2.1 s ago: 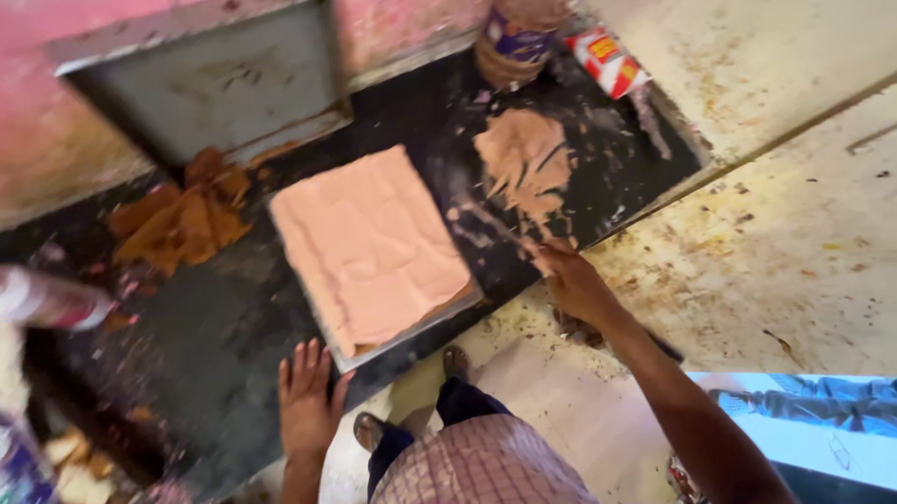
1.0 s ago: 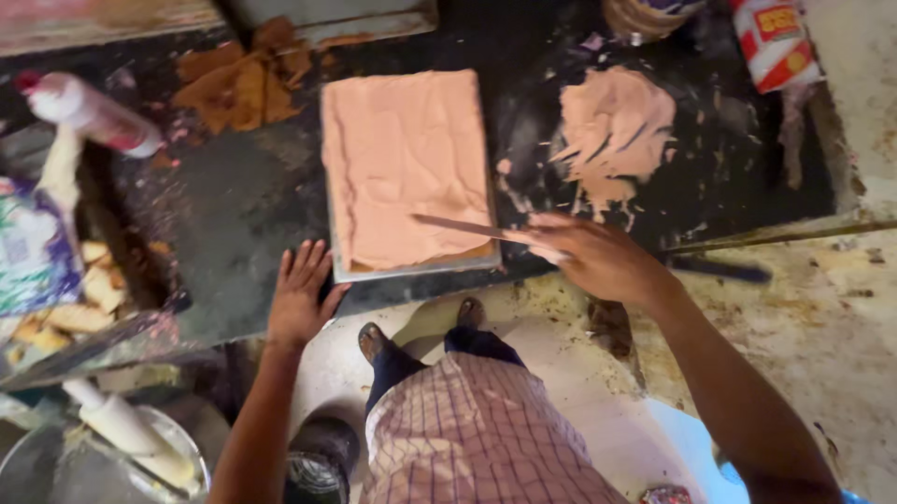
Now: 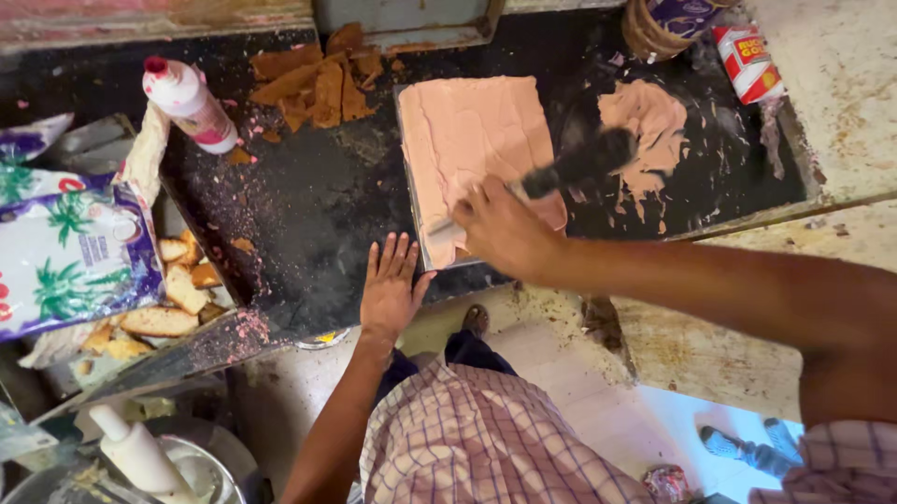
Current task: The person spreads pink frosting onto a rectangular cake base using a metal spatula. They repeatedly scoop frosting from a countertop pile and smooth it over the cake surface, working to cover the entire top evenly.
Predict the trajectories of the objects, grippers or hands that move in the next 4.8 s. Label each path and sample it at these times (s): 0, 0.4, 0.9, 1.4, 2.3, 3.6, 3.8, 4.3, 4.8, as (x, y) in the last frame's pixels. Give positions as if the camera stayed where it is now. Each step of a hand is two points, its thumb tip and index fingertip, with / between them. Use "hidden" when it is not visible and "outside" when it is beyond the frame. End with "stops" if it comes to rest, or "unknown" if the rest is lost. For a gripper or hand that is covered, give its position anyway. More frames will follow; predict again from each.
long metal spatula with black handle: (519, 189) (484, 86) (473, 34) (488, 115) (709, 289) (678, 261) (673, 294) (717, 282) (682, 277)
pink frosted rectangular cake on metal tray: (478, 165) (478, 165) (478, 165) (478, 165) (465, 177) (524, 153) stops
left hand: (433, 276)/(413, 244) (432, 273)/(414, 243) (436, 271)/(418, 239) (437, 265)/(419, 233) (389, 73)/(374, 78) (670, 161)/(706, 125) (637, 216)/(668, 189) (592, 197)/(645, 172) (598, 166)/(621, 135)
right hand: (481, 242)/(483, 232) (459, 130)/(460, 121) (443, 85)/(447, 79) (465, 159)/(472, 162) (722, 312)/(721, 281) (669, 278)/(679, 251) (676, 325)/(678, 298) (708, 289)/(709, 270) (687, 267)/(671, 256)

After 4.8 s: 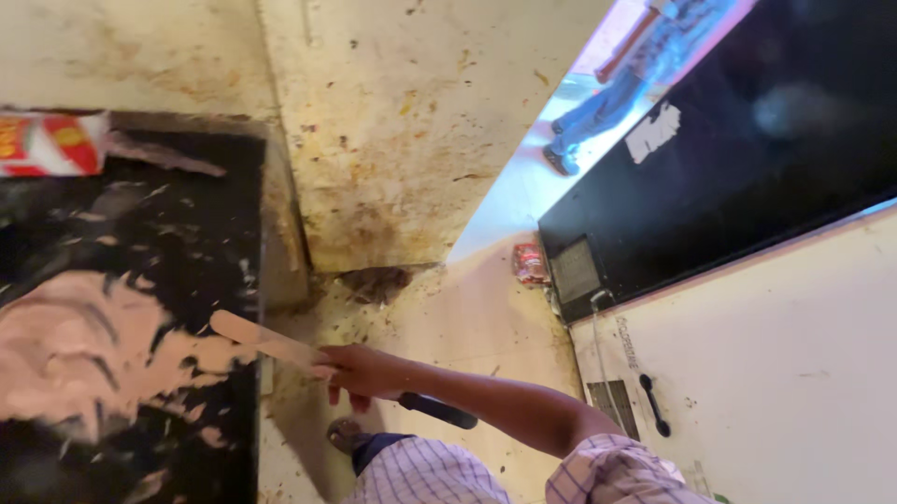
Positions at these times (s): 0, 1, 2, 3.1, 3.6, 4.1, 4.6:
long metal spatula with black handle: (336, 368) (278, 405) (216, 401) outside outside outside outside
left hand: (173, 424)/(132, 400) outside outside outside outside outside outside
right hand: (323, 371)/(311, 369) (248, 416)/(253, 417) (183, 422)/(194, 424) outside outside outside outside

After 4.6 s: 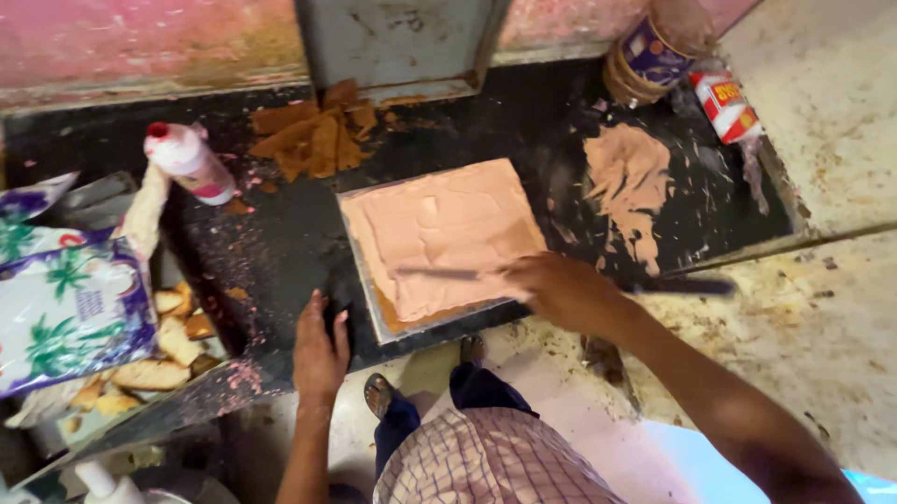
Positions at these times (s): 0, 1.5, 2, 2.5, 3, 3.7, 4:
long metal spatula with black handle: (554, 280) (713, 273) (656, 257) (668, 259) (650, 254) (534, 215) (396, 185)
left hand: (340, 316)/(314, 293) (342, 310)/(314, 298) (339, 310)/(312, 298) (343, 300)/(318, 288) (350, 295)/(323, 278) (328, 303)/(298, 287) (321, 303)/(294, 285)
right hand: (532, 296)/(506, 282) (702, 254)/(701, 241) (659, 265)/(653, 237) (670, 278)/(661, 260) (644, 253)/(635, 234) (500, 242)/(467, 236) (377, 246)/(376, 234)

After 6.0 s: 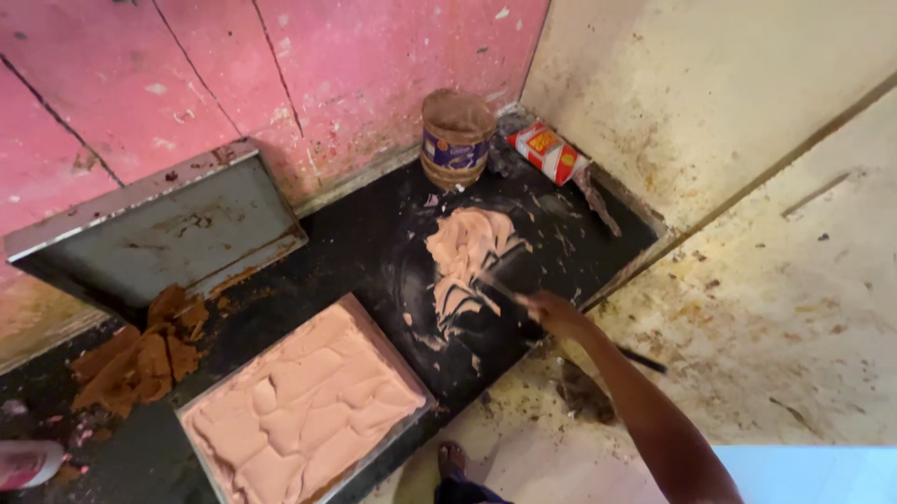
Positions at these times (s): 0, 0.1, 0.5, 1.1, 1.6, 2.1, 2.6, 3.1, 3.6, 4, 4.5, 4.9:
long metal spatula with black handle: (554, 315) (541, 338) (387, 378) (210, 417) (175, 397) (191, 402) (318, 470) (534, 287) (553, 321) (390, 414) (231, 494) (205, 466)
right hand: (528, 312)/(511, 293) (526, 335)/(508, 317) (395, 389)/(364, 380) (206, 488)/(211, 474) (178, 445)/(184, 431) (190, 460)/(191, 448) (311, 500)/(275, 502) (528, 291)/(517, 275) (552, 323)/(536, 311) (397, 434)/(369, 433) outside outside

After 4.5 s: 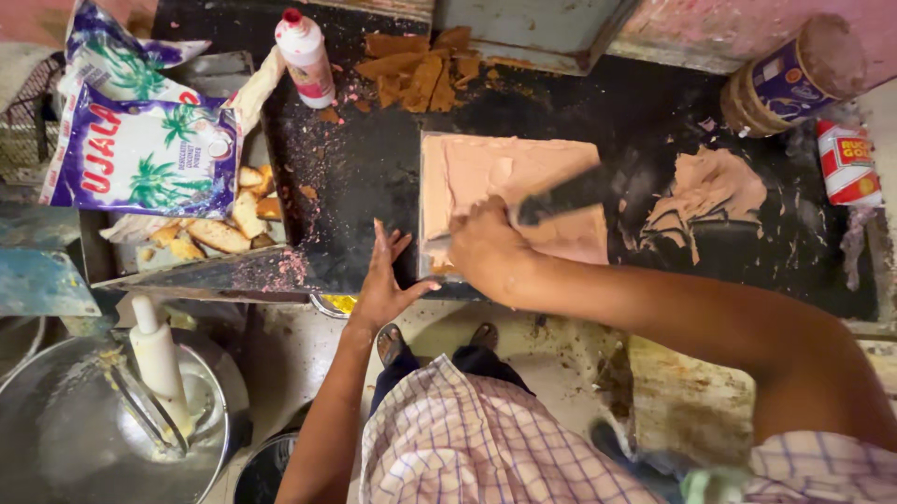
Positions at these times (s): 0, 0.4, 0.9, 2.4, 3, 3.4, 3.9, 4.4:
long metal spatula with black handle: (512, 216) (506, 180) (537, 241) outside outside outside outside outside
left hand: (439, 287)/(371, 219) (432, 284)/(363, 221) (392, 307)/(335, 269) outside outside outside outside outside
right hand: (483, 257)/(482, 242) (474, 230)/(478, 218) (540, 270)/(512, 250) outside outside outside outside outside

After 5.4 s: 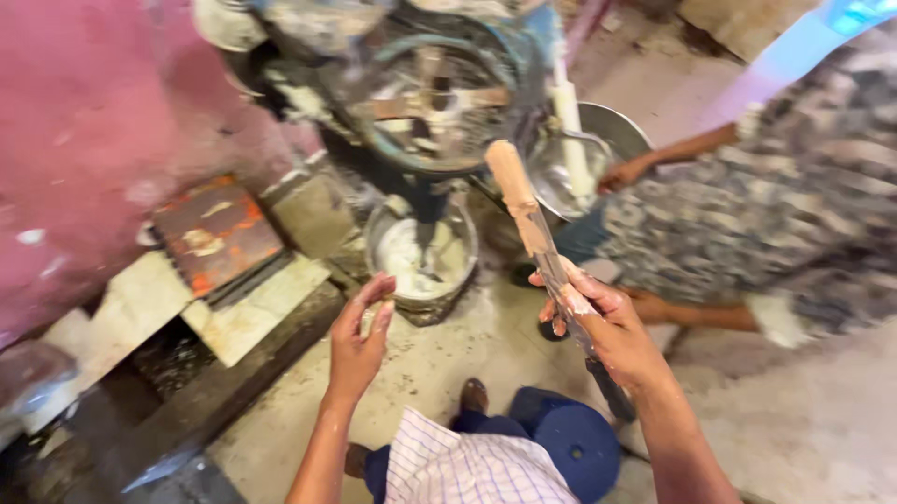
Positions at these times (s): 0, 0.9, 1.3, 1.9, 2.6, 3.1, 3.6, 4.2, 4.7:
long metal spatula with black handle: (556, 280) outside outside outside outside outside outside outside outside
left hand: (388, 309)/(381, 278) (754, 430)/(772, 388) (725, 391)/(721, 338) (568, 248)/(520, 211) (598, 240)/(578, 214) (869, 18)/(863, 28) outside (774, 38)/(759, 57) (757, 121)/(743, 134)
right hand: (563, 298)/(538, 277) outside outside outside outside outside outside outside outside

